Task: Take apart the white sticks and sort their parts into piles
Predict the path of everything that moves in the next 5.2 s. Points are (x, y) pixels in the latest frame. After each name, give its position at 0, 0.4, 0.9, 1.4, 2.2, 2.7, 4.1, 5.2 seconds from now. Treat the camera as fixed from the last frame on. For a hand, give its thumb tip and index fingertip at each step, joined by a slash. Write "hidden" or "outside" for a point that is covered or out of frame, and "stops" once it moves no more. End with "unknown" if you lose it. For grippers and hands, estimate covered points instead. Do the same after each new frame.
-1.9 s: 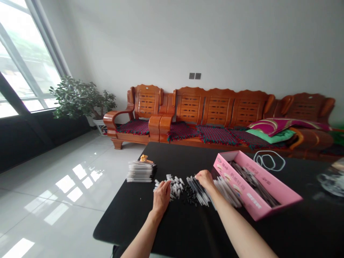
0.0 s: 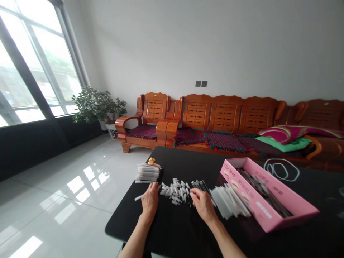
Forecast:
white translucent pen stick: (146, 193) (170, 186) (183, 190) (181, 188) (180, 188) (180, 187) (176, 187) (173, 185)
left hand: (157, 186)/(158, 188) (178, 190)/(181, 191) (186, 191)/(188, 190) (184, 188)/(185, 189) (183, 188)/(184, 190) (183, 187)/(184, 190) (180, 186)/(182, 187) (176, 185)/(178, 185)
right hand: (192, 192)/(190, 192) (187, 189)/(183, 196) (196, 195)/(192, 202) (195, 193)/(193, 203) (193, 196)/(191, 202) (193, 196)/(190, 202) (200, 194)/(197, 197) (218, 207)/(215, 207)

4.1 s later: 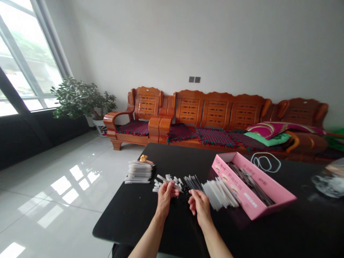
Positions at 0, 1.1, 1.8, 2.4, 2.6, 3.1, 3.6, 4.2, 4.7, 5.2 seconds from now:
white translucent pen stick: (169, 183) (165, 182) (173, 185) (183, 202) (183, 201) (184, 197) (185, 199) (196, 197) (227, 191) (226, 191)
thin dark pen refill: hidden (204, 194) (197, 185) hidden hidden hidden hidden hidden hidden hidden
small white pen cap: hidden hidden hidden (176, 186) (175, 184) (177, 184) (177, 185) (167, 178) (167, 182) (168, 182)
left hand: (172, 183)/(174, 184) (168, 182)/(170, 182) (176, 186)/(179, 186) (175, 185)/(179, 184) (175, 183)/(180, 181) (178, 181)/(180, 183) (177, 181)/(180, 183) (169, 177)/(169, 176) (169, 185)/(169, 179) (170, 185)/(171, 180)
right hand: (192, 189)/(189, 193) (209, 201)/(207, 201) (193, 191)/(191, 193) (182, 195)/(178, 202) (183, 194)/(178, 200) (183, 192)/(183, 202) (184, 191)/(181, 201) (195, 193)/(192, 197) (226, 188)/(225, 185) (223, 188)/(222, 190)

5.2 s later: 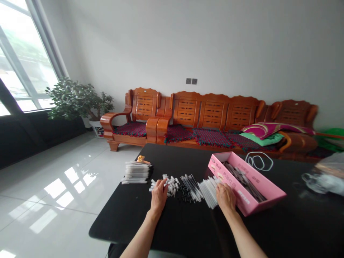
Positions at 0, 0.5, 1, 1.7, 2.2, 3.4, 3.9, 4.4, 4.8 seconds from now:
white translucent pen stick: hidden hidden (134, 182) (130, 189) (162, 182) (168, 183) stops
left hand: (167, 185)/(168, 180) (164, 183)/(166, 179) (141, 184)/(144, 182) (142, 185)/(144, 185) (170, 186)/(174, 185) (170, 183)/(172, 183) stops
right hand: (219, 187)/(218, 189) (207, 189)/(206, 190) (186, 202)/(184, 202) (186, 202)/(184, 203) (183, 189)/(181, 195) (180, 190)/(180, 195) stops

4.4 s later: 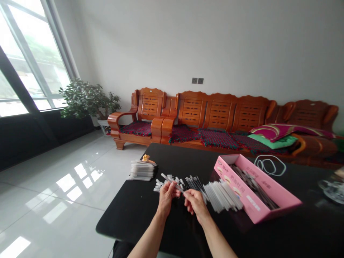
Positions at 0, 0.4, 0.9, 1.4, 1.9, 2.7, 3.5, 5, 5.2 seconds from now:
white translucent pen stick: (173, 183) (173, 183) (169, 183) (169, 183) (168, 182) (175, 185) (187, 198) (217, 193) (228, 192)
thin dark pen refill: hidden hidden hidden (182, 188) (198, 189) hidden hidden hidden hidden
small white pen cap: hidden hidden hidden hidden hidden hidden (180, 184) (164, 182) (164, 183)
left hand: (174, 183)/(176, 183) (174, 183)/(176, 183) (173, 182)/(175, 183) (173, 183)/(174, 183) (171, 183)/(173, 182) (176, 186)/(178, 186) (181, 180)/(186, 183) (165, 181)/(164, 179) (165, 182)/(164, 181)
right hand: (184, 191)/(184, 195) (184, 191)/(184, 197) (190, 191)/(189, 192) (187, 194)/(184, 188) (201, 196)/(199, 197) (198, 191)/(196, 192) (186, 190)/(183, 197) (217, 191)/(214, 187) (228, 190)/(226, 188)

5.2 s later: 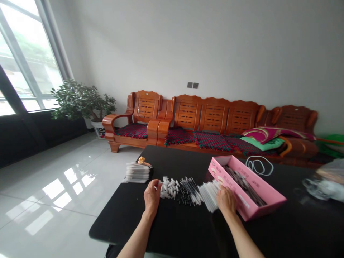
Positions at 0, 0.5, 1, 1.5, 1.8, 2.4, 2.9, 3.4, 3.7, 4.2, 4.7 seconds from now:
white translucent pen stick: hidden hidden hidden (132, 183) (128, 187) (133, 179) (166, 182) (168, 183) stops
left hand: (161, 184)/(160, 183) (160, 185)/(160, 182) (150, 182)/(152, 178) (142, 184)/(143, 184) (141, 186)/(140, 188) (138, 185)/(132, 175) (172, 187)/(172, 185) (175, 190)/(174, 188) stops
right hand: (221, 190)/(219, 188) (206, 192)/(203, 188) (198, 196)/(195, 191) (198, 196)/(195, 191) (198, 196)/(195, 191) (198, 196)/(195, 191) (190, 198)/(188, 192) (181, 195)/(177, 191) (180, 195)/(178, 192) (181, 196)/(178, 196) (181, 195)/(179, 195)

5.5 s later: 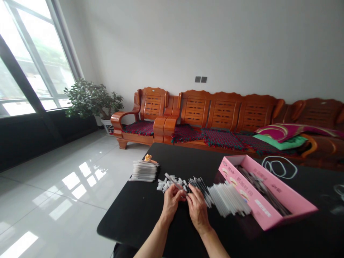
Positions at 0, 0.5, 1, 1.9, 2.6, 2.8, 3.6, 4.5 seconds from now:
white translucent pen stick: (176, 183) (175, 184) (174, 184) (174, 184) (172, 184) (173, 184) (165, 184) (187, 198)
left hand: (183, 190)/(182, 190) (183, 190)/(182, 190) (183, 190)/(182, 190) (182, 189)/(180, 189) (180, 187)/(178, 187) (181, 188)/(179, 188) (174, 186)/(173, 185) (177, 178)/(180, 179)
right hand: (189, 197)/(186, 196) (189, 197)/(188, 199) (189, 197)/(187, 195) (190, 197)/(189, 199) (194, 194)/(192, 190) (189, 198)/(186, 195) (209, 194)/(209, 198) (190, 192)/(185, 200)

